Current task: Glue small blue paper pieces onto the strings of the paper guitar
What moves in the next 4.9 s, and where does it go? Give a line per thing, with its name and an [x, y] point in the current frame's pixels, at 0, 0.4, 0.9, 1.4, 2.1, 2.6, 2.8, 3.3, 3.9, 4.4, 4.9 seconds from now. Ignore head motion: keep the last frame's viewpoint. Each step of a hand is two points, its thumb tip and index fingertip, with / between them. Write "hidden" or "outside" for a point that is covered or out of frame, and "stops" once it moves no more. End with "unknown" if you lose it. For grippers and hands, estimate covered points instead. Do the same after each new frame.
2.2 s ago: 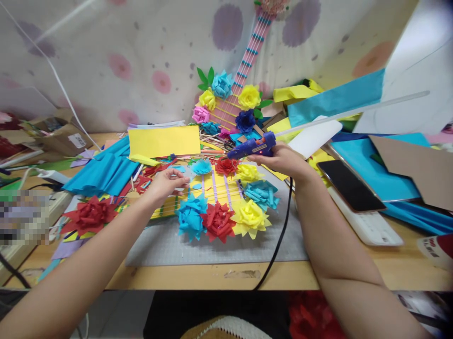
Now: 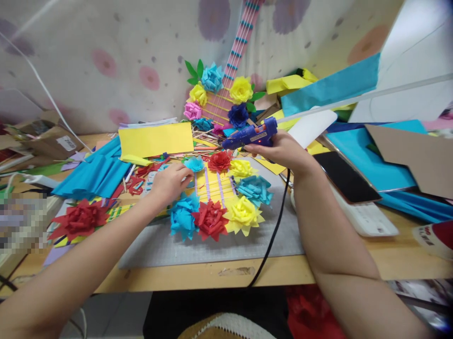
blue hot glue gun: [253, 136] [255, 133] [255, 132] [255, 132] [252, 134] [250, 135] [248, 137] [235, 150] [234, 150] [227, 156] [226, 157]
small blue paper piece: hidden hidden hidden hidden hidden hidden hidden [189, 185] [191, 184] [194, 178] [197, 176]
left hand: [190, 176]/[191, 177] [194, 176]/[194, 172] [192, 173]/[194, 168] [195, 172]/[196, 162] [196, 171]/[194, 153] [187, 172]/[187, 155] [179, 166]/[171, 149] [190, 186]/[184, 185] [191, 186]/[186, 186] [195, 180]/[191, 185] [199, 179]/[195, 185]
right hand: [246, 148]/[246, 142] [248, 146]/[248, 145] [248, 145]/[249, 144] [248, 145]/[248, 141] [246, 147]/[248, 141] [244, 148]/[247, 145] [242, 149]/[246, 151] [229, 161]/[237, 162] [228, 161]/[233, 159] [223, 168]/[225, 164] [222, 170]/[225, 164]

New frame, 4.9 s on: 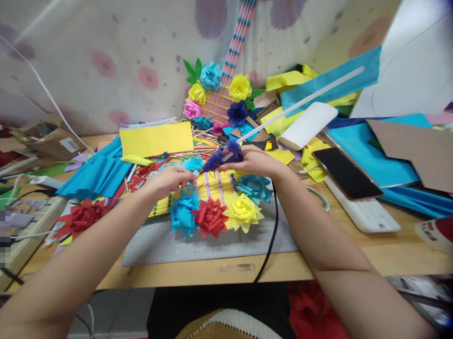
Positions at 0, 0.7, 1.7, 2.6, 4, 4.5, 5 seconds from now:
blue hot glue gun: [225, 155] [225, 154] [248, 126] [257, 120] stops
left hand: [199, 178]/[195, 183] [201, 180]/[196, 185] [198, 176]/[190, 174] [203, 171]/[199, 172] [202, 166]/[204, 151] [203, 167]/[207, 166] [200, 170]/[204, 166]
right hand: [221, 168]/[224, 162] [220, 166]/[224, 163] [241, 135]/[247, 140] [248, 129]/[255, 140] stops

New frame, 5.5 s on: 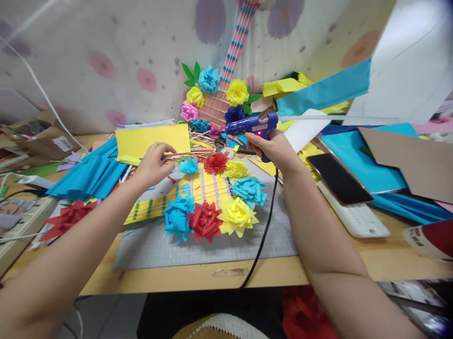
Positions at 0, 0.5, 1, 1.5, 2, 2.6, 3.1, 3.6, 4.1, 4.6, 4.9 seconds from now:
blue hot glue gun: [242, 134] [232, 143] [243, 138] [242, 139] [242, 138] [247, 135] stops
left hand: [173, 164]/[176, 155] [157, 174]/[151, 165] [182, 184]/[178, 185] [184, 192]/[181, 187] [181, 187]/[183, 184] [179, 183]/[181, 183] [183, 186]/[179, 184] [183, 186]/[181, 186] [183, 185]/[182, 188] [182, 185]/[179, 183] [183, 186]/[178, 178]

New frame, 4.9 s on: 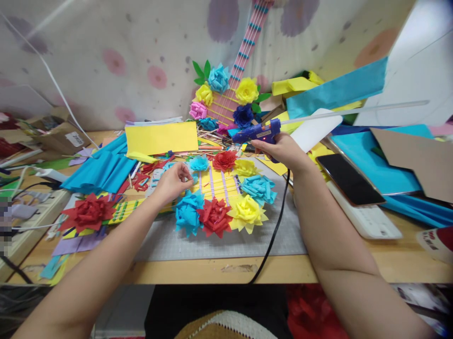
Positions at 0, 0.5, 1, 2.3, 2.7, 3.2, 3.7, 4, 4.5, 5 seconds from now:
blue hot glue gun: [258, 133] [258, 132] [259, 131] [257, 133] [250, 142] [245, 147] [240, 151] [238, 154] [240, 153] [283, 139]
small blue paper piece: [193, 178] [191, 176] [189, 173] [193, 180] [196, 175] [207, 171] [208, 172] [209, 172] [210, 172] [204, 163]
left hand: [192, 182]/[188, 174] [191, 178]/[182, 167] [191, 173]/[180, 164] [197, 181]/[186, 169] [199, 174]/[189, 169] [210, 172]/[203, 161] [210, 172]/[201, 162] [209, 172]/[202, 163] [214, 174]/[204, 164] [205, 163]/[197, 154]
right hand: [251, 142]/[258, 151] [252, 142]/[257, 150] [252, 142]/[259, 149] [250, 143]/[254, 149] [244, 154]/[250, 157] unknown

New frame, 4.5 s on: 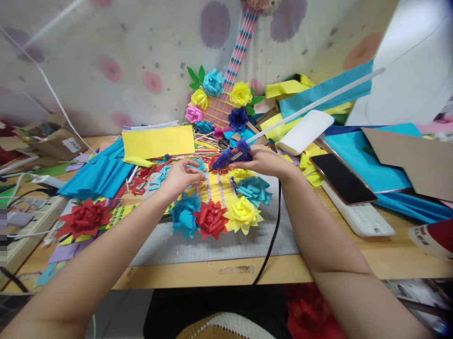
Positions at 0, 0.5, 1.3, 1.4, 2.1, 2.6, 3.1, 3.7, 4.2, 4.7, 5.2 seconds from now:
blue hot glue gun: [234, 155] [276, 142] [262, 165] [261, 160] stops
small blue paper piece: [205, 174] [199, 166] [199, 167] [201, 166] [201, 164] [205, 163] [215, 158] [205, 161] [198, 164] stops
left hand: [209, 176]/[199, 167] [200, 166]/[193, 157] [199, 171]/[197, 147] [201, 173]/[199, 144] [205, 168]/[200, 128] [207, 168]/[197, 126] [205, 165]/[208, 159] [197, 167]/[199, 169] stops
right hand: [230, 166]/[234, 163] [264, 149]/[266, 156] [268, 185]/[277, 188] [255, 178]/[260, 179] [208, 171]/[205, 160] [206, 167]/[206, 162] [218, 154]/[216, 154] [209, 157]/[207, 156] [204, 160]/[202, 160] [200, 162]/[199, 162] [203, 161]/[200, 159]

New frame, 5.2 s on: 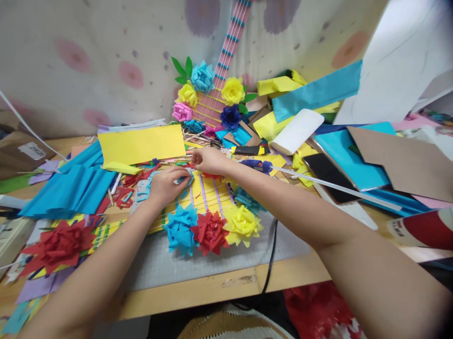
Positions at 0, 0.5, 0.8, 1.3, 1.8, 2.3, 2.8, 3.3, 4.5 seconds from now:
left hand: [190, 177]/[191, 178] [190, 177]/[191, 178] [190, 177]/[191, 178] [190, 177]/[191, 177] [173, 170]/[175, 170] [170, 176]/[173, 191] [178, 199]/[173, 209] [162, 197]/[158, 204] [176, 209]/[179, 212]
right hand: [197, 168]/[193, 165] [194, 170]/[188, 167] [195, 170]/[188, 166] [197, 169]/[188, 166] [206, 168]/[192, 161] [200, 169]/[193, 165] [214, 169]/[210, 168] [241, 178]/[241, 181] [259, 176]/[262, 178]

